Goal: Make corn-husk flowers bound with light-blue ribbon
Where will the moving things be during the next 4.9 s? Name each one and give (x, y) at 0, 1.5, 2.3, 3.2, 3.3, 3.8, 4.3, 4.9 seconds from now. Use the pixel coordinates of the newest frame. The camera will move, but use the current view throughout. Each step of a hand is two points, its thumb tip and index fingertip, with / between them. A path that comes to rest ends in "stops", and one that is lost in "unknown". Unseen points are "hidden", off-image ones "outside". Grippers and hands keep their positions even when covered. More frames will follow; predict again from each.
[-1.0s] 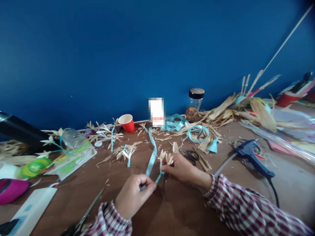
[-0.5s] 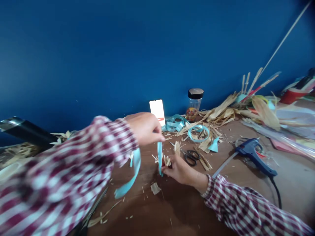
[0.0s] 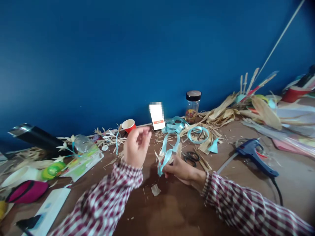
corn-husk flower sprig with blue-wrapped stem: (162, 164) (162, 169) (163, 155) (160, 153) (160, 153) (162, 150) (160, 149) (162, 150)
long light-blue ribbon strip: (169, 152) (165, 149) (164, 141) stops
left hand: (156, 136)/(155, 130) (161, 158)/(161, 164) (157, 153)/(159, 159) (160, 155)/(156, 156) (160, 155)/(157, 156) (167, 163)/(166, 163) (163, 160)/(161, 160) (160, 160)/(160, 160)
right hand: (161, 170)/(161, 171) (161, 178)/(165, 181) (164, 159)/(163, 162) (166, 156)/(167, 162) (166, 155)/(167, 160) (167, 154)/(168, 157) (166, 156)/(164, 155) (171, 155)/(168, 160)

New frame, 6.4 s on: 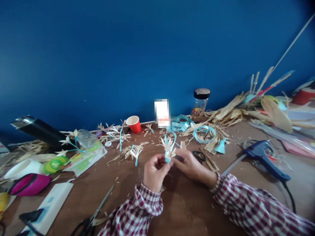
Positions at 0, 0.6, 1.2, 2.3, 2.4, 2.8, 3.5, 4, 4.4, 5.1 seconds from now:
corn-husk flower sprig with blue-wrapped stem: (168, 150) (166, 149) (165, 150) (167, 154) (168, 153) (169, 157) (164, 148) (171, 154) (171, 156) (173, 154)
long light-blue ribbon strip: (172, 138) (172, 138) (171, 138) (173, 139) (174, 138) (173, 140) (174, 137) (167, 142) (163, 141) (166, 142)

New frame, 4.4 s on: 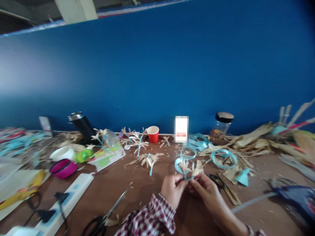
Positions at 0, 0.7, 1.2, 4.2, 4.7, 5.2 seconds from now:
corn-husk flower sprig with blue-wrapped stem: (190, 172) (192, 171) (192, 172) (200, 178) (197, 177) (192, 172)
long light-blue ribbon strip: (184, 156) (185, 158) (185, 159) (185, 160) (182, 161) (176, 159)
left hand: (190, 181)/(195, 178) (189, 180)/(194, 178) (187, 178)/(190, 183) (198, 186)/(195, 192) (193, 181)/(191, 188) (189, 179)/(187, 185)
right hand: (192, 180)/(194, 181) (193, 178)/(193, 179) (193, 178)/(193, 180) (238, 142)/(235, 136) unknown

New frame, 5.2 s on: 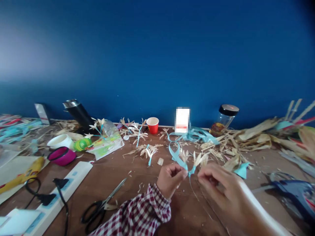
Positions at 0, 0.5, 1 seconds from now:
corn-husk flower sprig with blue-wrapped stem: (191, 164) (194, 166) (197, 167)
left hand: (188, 170)/(185, 176) (188, 174)/(188, 178) (187, 180)/(187, 175)
right hand: (205, 184)/(204, 185) (190, 174)/(188, 178) (192, 175)/(192, 178)

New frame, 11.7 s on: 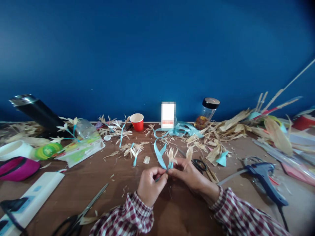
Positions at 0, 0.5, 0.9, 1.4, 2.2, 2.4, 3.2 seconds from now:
corn-husk flower sprig with blue-wrapped stem: (171, 161) (172, 159) (171, 160) (170, 160) (174, 168) (172, 163) (169, 161)
left hand: (168, 175)/(168, 179) (167, 171)/(167, 175) (165, 169)/(165, 175) (166, 168)/(164, 174) (171, 175)/(169, 183) (168, 171)/(168, 178) (168, 174)/(167, 180)
right hand: (168, 173)/(170, 173) (169, 170)/(170, 171) (167, 167)/(169, 172) (167, 175)/(166, 170) (173, 178)/(171, 176) (170, 172)/(169, 174) (168, 170)/(171, 174)

